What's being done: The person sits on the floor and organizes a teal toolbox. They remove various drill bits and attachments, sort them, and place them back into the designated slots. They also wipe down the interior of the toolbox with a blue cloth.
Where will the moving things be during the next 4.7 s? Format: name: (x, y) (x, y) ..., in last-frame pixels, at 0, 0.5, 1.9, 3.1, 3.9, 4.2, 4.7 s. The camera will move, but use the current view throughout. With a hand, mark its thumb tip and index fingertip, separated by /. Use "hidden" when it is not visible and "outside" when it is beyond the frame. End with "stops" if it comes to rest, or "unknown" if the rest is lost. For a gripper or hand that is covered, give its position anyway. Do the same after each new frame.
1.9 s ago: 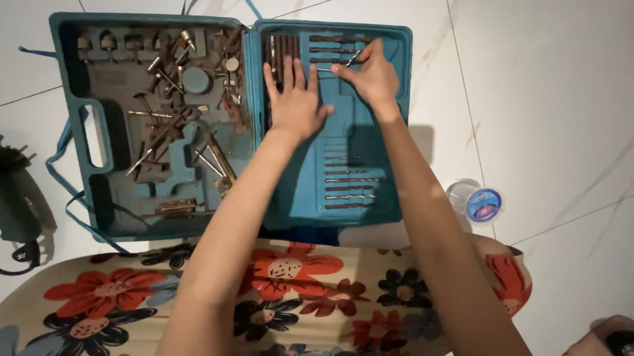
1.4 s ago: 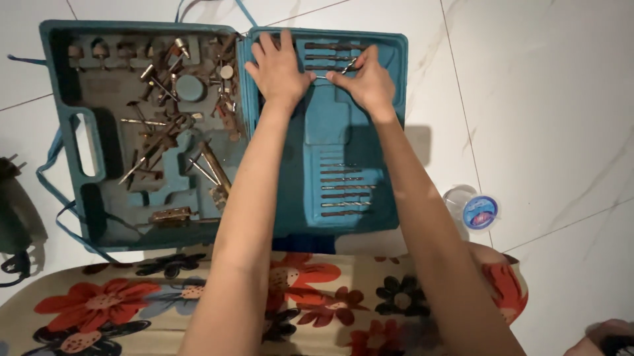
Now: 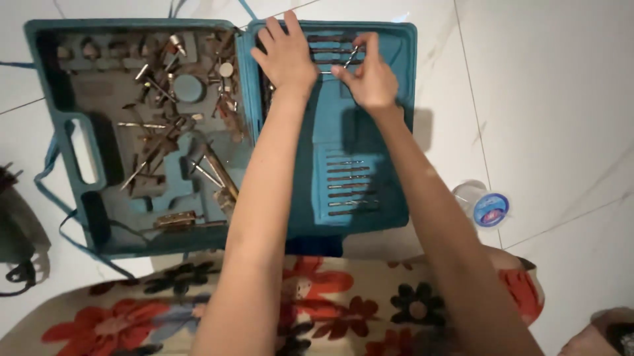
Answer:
bent silver drill bit: (344, 67) (341, 78) (330, 70) (335, 71) (344, 66) (341, 73) (340, 72)
left hand: (306, 56)/(287, 12) (309, 67)/(287, 21) (306, 58)/(283, 12) (312, 61)/(290, 13) (324, 87)/(320, 51) (344, 104)/(327, 65) (351, 95)/(329, 63)
right hand: (332, 68)/(356, 46) (347, 72)/(345, 69) (323, 65)/(343, 78) (338, 69)/(352, 75) (355, 55)/(360, 57) (353, 75)/(353, 70) (350, 78)/(351, 76)

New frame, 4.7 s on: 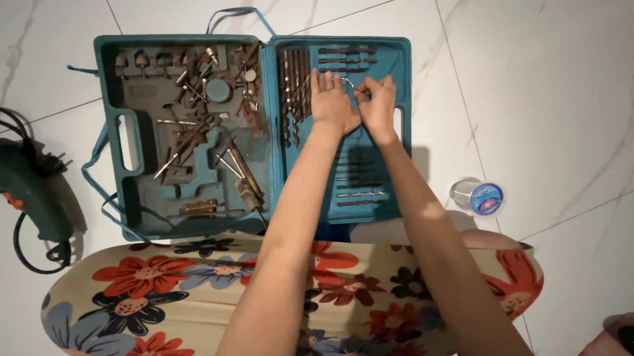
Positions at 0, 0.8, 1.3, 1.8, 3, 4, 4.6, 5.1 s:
teal plastic toolbox: (263, 133) (263, 133) (262, 159) (258, 170) (243, 169) (248, 155) (257, 149) (257, 141)
left hand: (358, 105)/(337, 79) (271, 154)/(256, 123) (276, 200)/(264, 183) (244, 218)/(236, 205) (128, 146)/(97, 140) (170, 142)/(173, 136) (196, 147)/(183, 142) (192, 142)/(186, 139)
right hand: (356, 92)/(357, 90) (349, 177)/(349, 159) (348, 180)/(349, 159) (281, 231)/(266, 205) (283, 200)/(282, 175) (285, 205)/(285, 182) (263, 209)/(274, 202) (262, 212)/(275, 207)

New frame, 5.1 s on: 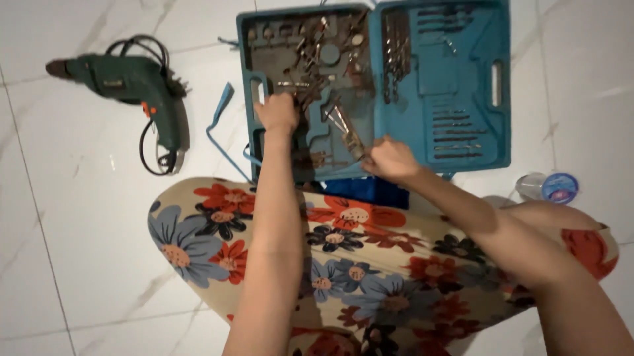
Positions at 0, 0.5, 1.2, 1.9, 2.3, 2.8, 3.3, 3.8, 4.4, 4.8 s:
beige sanding drum attachment: (355, 145) (354, 147) (357, 145) (355, 142) (354, 140) (360, 121) (366, 123) (362, 131) stops
left hand: (295, 108)/(289, 106) (285, 103)/(280, 98) (271, 86)/(282, 92) (272, 89)/(274, 86) (278, 85)/(284, 91) (299, 107)/(286, 106) (298, 103)/(292, 102) (307, 79)/(295, 61) (320, 68)/(316, 53) (311, 60)/(296, 48)
right hand: (362, 166)/(373, 163) (364, 167)/(375, 163) (371, 157)/(378, 151) (369, 155)/(375, 148) (362, 156)/(373, 152) (365, 128)/(364, 130) (375, 149)/(368, 128) (388, 149)/(360, 126) (378, 157)/(372, 115) (376, 155)/(370, 111)

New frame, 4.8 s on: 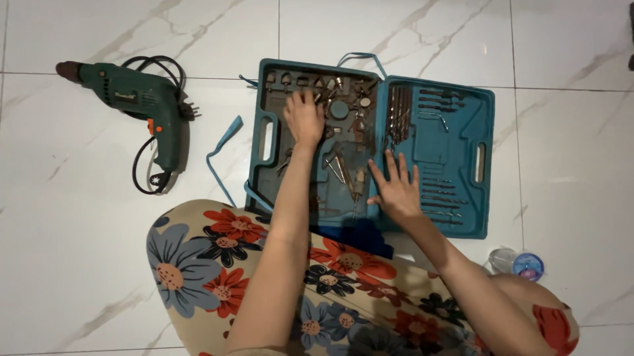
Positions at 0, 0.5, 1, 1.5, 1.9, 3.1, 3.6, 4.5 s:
left hand: (321, 106)/(310, 93) (317, 105)/(306, 100) (317, 109)/(313, 106) (302, 100)/(303, 102) (321, 110)/(319, 111) (315, 114)/(297, 98) (342, 115)/(340, 93) (352, 136)/(355, 112)
right hand: (369, 201)/(370, 161) (369, 201)/(371, 161) (369, 200)/(370, 160) (368, 200)/(369, 160) (367, 201)/(370, 158) (369, 197)/(370, 158) (367, 201)/(369, 159) (357, 210)/(351, 195)

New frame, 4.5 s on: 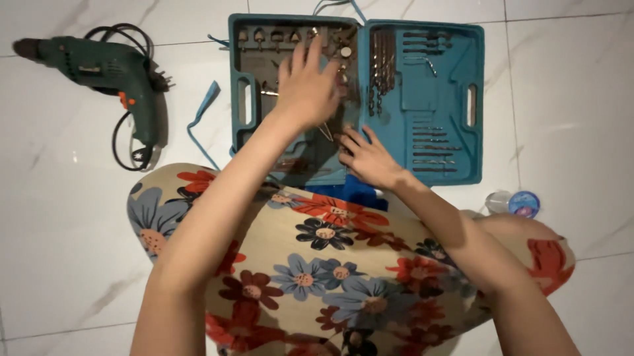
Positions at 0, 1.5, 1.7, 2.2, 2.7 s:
beige sanding drum attachment: (346, 133) (355, 143) (354, 131) (373, 46) (356, 35)
left hand: (336, 90)/(336, 63) (333, 117)/(322, 134) (325, 102)/(325, 114) (320, 98)/(303, 90) (318, 99)/(305, 97)
right hand: (351, 171)/(343, 156) (343, 155)/(331, 124) (348, 148)/(342, 118) (370, 49)/(370, 37) (355, 38)/(356, 32)

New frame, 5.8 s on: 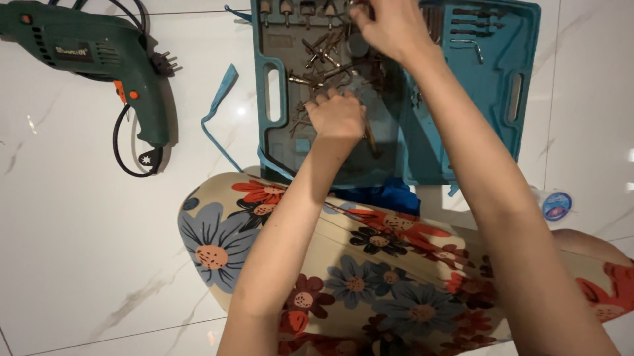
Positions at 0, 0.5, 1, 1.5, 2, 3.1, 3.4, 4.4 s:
beige sanding drum attachment: hidden (373, 10) (386, 13) (401, 16) (416, 20) (420, 7) (429, 8) (428, 44)
left hand: (362, 106)/(345, 97) (363, 106)/(347, 96) (363, 106)/(348, 98) (339, 107)/(335, 96) (334, 108)/(321, 80) (330, 114)/(324, 91) stops

